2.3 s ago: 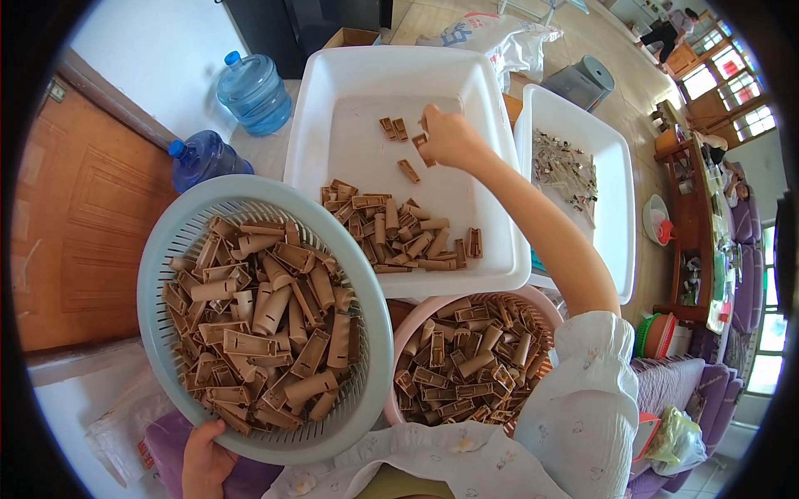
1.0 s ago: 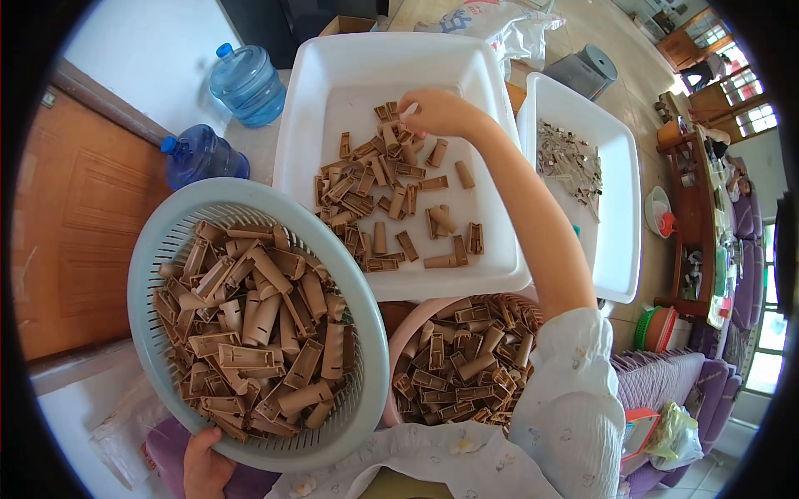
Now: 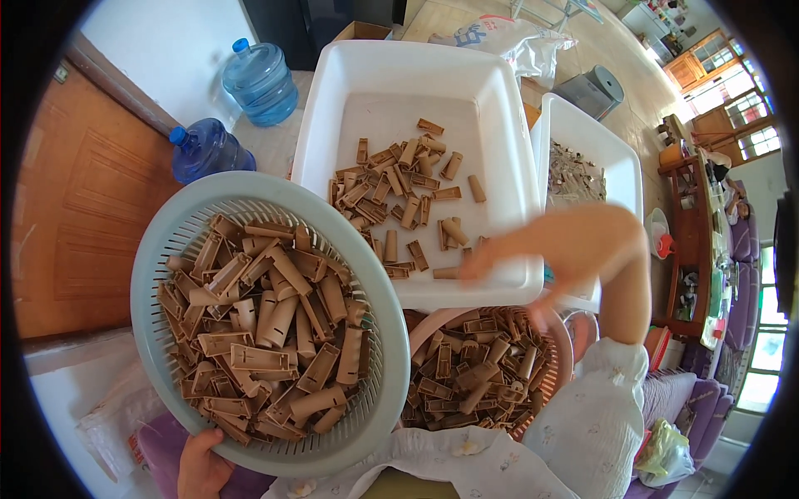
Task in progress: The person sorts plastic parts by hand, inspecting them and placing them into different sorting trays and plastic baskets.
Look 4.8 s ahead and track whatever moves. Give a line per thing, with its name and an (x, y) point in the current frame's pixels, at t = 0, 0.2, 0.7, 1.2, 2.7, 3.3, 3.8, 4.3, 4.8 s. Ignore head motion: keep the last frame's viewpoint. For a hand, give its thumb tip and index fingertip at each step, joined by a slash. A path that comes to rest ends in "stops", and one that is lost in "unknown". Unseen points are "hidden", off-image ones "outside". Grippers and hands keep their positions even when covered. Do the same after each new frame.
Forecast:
handful of brown plastic parts: (431, 126) (437, 127) (350, 136) (371, 124) (452, 166) (421, 157) hidden hidden hidden
right hand: (524, 325)/(463, 277) (438, 121)/(443, 104) (365, 144)/(353, 136) (381, 140)/(375, 127) (450, 155)/(445, 158) (421, 168)/(417, 146) (566, 358)/(479, 310) (451, 164)/(452, 156) (475, 177)/(475, 159)

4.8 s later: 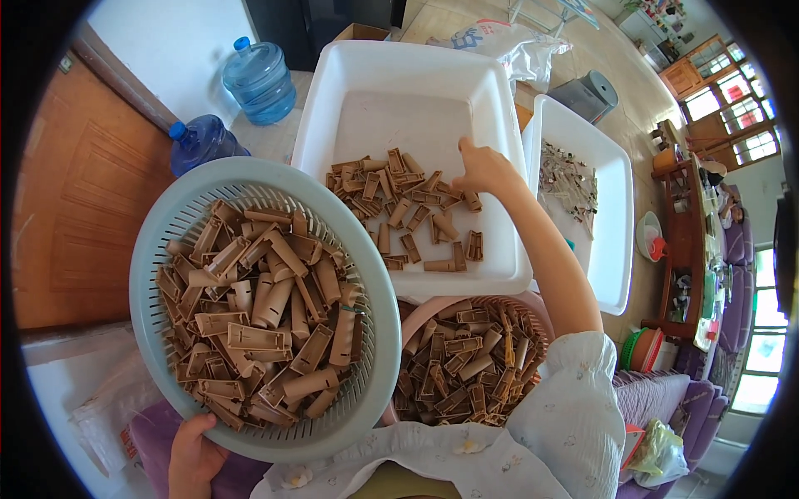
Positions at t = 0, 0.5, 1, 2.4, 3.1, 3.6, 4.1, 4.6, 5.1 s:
handful of brown plastic parts: hidden hidden hidden (450, 174) (434, 179) (440, 173) (439, 175) (432, 205) hidden
right hand: (469, 173)/(469, 156) (451, 169)/(456, 153) (313, 204)/(277, 138) (450, 155)/(458, 149) (431, 182)/(447, 167) (430, 166)/(426, 164) (412, 201)/(430, 179) (431, 201)/(436, 189) (522, 414)/(476, 377)

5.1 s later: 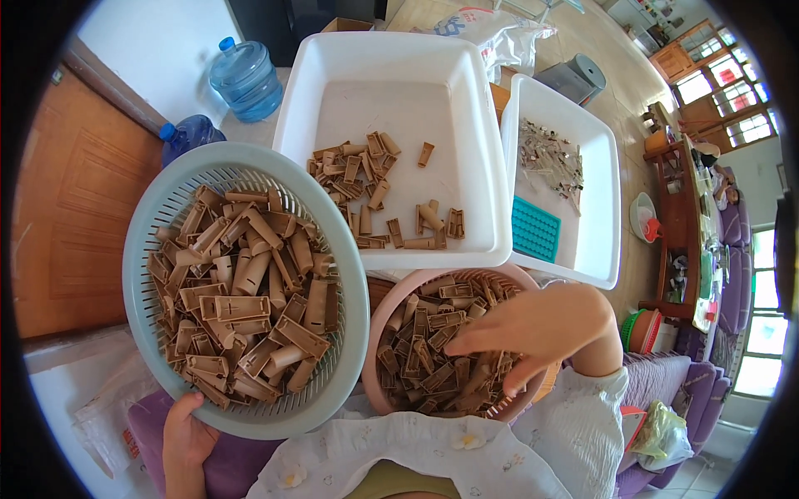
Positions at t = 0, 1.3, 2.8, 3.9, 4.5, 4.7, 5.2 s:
grey-blue plastic basket of brown parts: (246, 291) (244, 299) (236, 300) (245, 300) (244, 301) (245, 300) (238, 316)
left hand: (198, 394)/(211, 372) (196, 401)/(206, 379) (192, 397)/(201, 374) (196, 401)/(205, 379) (195, 402)/(204, 380) (195, 400)/(205, 378) (189, 411)/(197, 387)
right hand: (506, 388)/(456, 349) (379, 192)/(374, 176) (397, 172)/(398, 164) (466, 238)/(456, 225) (441, 264)/(427, 246) (407, 229)/(395, 221) (371, 239)/(369, 225)

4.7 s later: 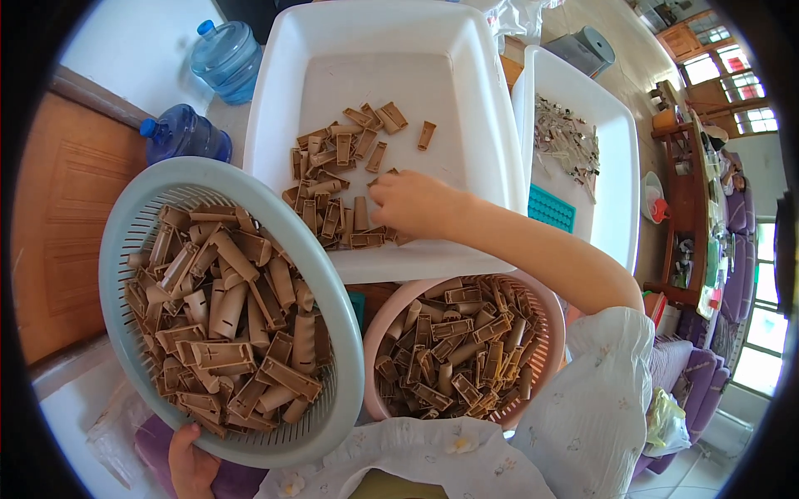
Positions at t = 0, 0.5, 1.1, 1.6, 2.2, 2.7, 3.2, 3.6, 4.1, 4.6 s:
grey-blue plastic basket of brown parts: (231, 312) (227, 326) (224, 328) (220, 325) (215, 324) (216, 325) (219, 324) stops
handful of brown plastic parts: hidden hidden (364, 219) (425, 229) hidden hidden hidden hidden hidden hidden
right hand: (401, 222)/(387, 214) (361, 236)/(358, 220) (376, 227)/(382, 219) (440, 242)/(439, 236) (329, 205)/(324, 200) (333, 215)/(322, 200) (453, 256)/(432, 239) (370, 224)/(368, 210) (381, 184)/(373, 166) (363, 218)/(361, 212)

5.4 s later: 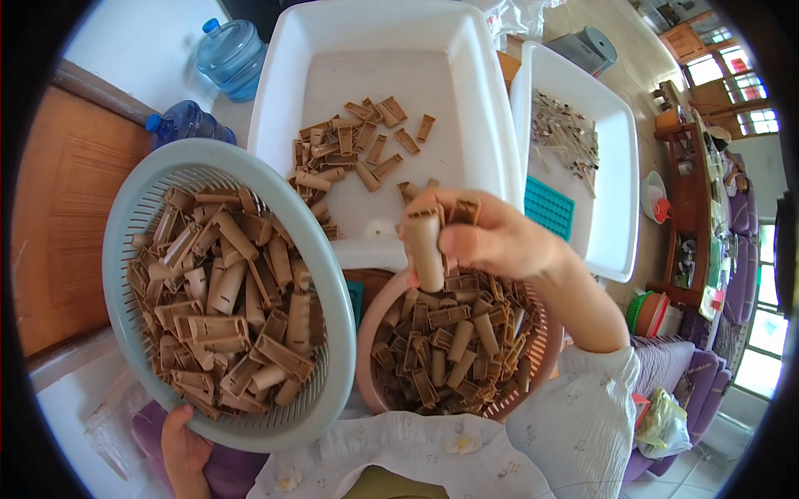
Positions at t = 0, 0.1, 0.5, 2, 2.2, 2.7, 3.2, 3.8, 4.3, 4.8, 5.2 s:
grey-blue plastic basket of brown parts: (230, 296) (228, 290) (224, 283) (207, 301) (202, 305) (212, 302) (211, 302) (212, 301) (217, 299) (225, 298) (228, 295)
handful of brown plastic parts: (431, 243) (454, 289) (523, 340) hidden hidden hidden hidden hidden hidden hidden hidden
handful of brown plastic parts: hidden hidden hidden hidden hidden hidden (304, 147) (317, 118) (336, 75) (359, 124) (360, 121)
left hand: (187, 406)/(196, 380) (187, 402)/(198, 376) (183, 390)/(195, 372) (185, 407)/(196, 378) (185, 416)/(197, 390) (188, 417)/(198, 388) (187, 418)/(197, 388) (187, 416)/(196, 388) stops
right hand: (434, 229)/(404, 227) (461, 290)/(436, 281) (513, 356)/(505, 341) (339, 169)/(329, 162) (400, 188)/(405, 181) (325, 165)/(327, 142) (319, 162)/(313, 161) (330, 117)/(328, 114) (341, 89)/(344, 79) (370, 134)/(371, 123) (369, 141)/(373, 129)

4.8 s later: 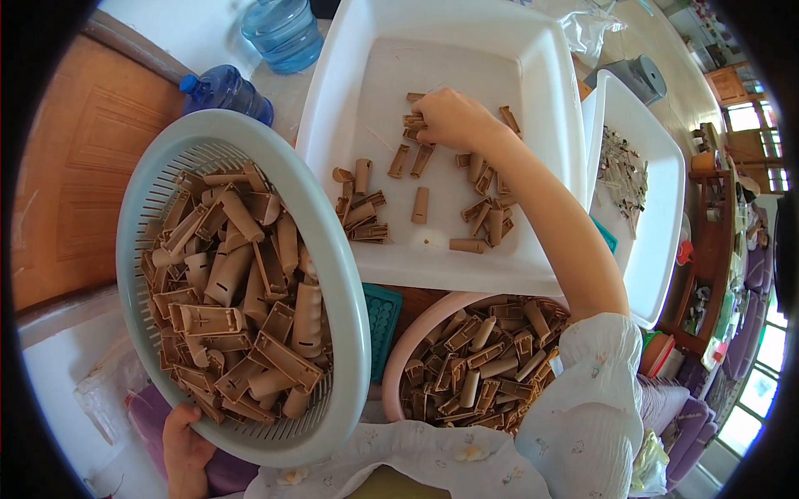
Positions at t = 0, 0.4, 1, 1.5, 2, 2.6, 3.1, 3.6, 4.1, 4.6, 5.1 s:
handful of brown plastic parts: (416, 121) (417, 118) (485, 91) hidden hidden hidden hidden hidden hidden hidden hidden
brown plastic half-tube part: hidden hidden hidden hidden hidden hidden (379, 158) (391, 103) hidden hidden hidden
right hand: (427, 135)/(429, 122) (424, 142)/(430, 129) (472, 126)/(470, 102) (535, 437)/(481, 375) (436, 174)/(423, 162) (428, 190)/(433, 184) (400, 163)/(395, 155) (414, 119)/(409, 119) (320, 118)/(337, 80) (502, 145)/(502, 130) (492, 149)/(496, 119)

